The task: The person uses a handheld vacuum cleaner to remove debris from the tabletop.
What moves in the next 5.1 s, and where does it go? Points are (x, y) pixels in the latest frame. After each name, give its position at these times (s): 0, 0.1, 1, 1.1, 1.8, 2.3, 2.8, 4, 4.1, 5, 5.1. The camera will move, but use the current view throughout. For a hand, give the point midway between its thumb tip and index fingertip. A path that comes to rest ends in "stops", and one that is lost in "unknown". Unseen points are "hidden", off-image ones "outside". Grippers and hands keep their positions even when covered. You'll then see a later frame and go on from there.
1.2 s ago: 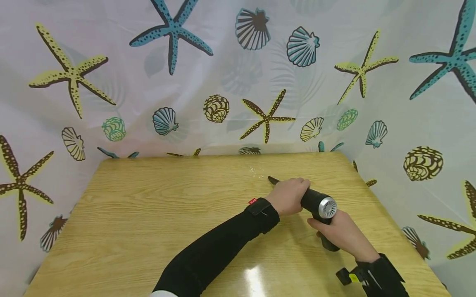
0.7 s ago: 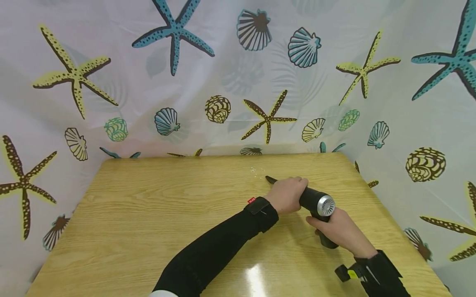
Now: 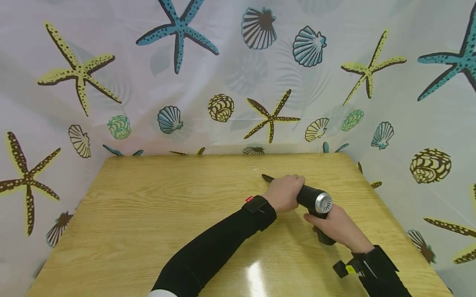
black and silver handheld vacuum cleaner: (307, 196) (307, 195) (299, 190) (299, 190) (297, 188) (296, 186) (296, 186) (309, 191) (309, 191) (306, 188) (306, 188)
left hand: (297, 192) (296, 191) (289, 187) (289, 187) (288, 185) (287, 183) (287, 183) (299, 187) (299, 186) stops
right hand: (305, 208) (305, 207) (297, 204) (298, 204) (297, 202) (296, 198) (296, 199) (307, 200) stops

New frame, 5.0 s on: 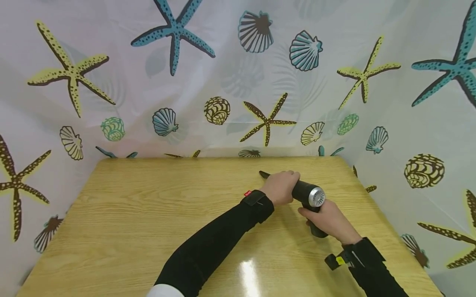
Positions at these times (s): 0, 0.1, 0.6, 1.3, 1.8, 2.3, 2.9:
black and silver handheld vacuum cleaner: (302, 191) (301, 192) (301, 193) (301, 197) (299, 198) (290, 203) (283, 216)
left hand: (292, 188) (292, 188) (291, 190) (291, 193) (289, 194) (277, 187) (235, 192)
right hand: (300, 203) (300, 203) (298, 204) (298, 207) (297, 208) (295, 216) (289, 223)

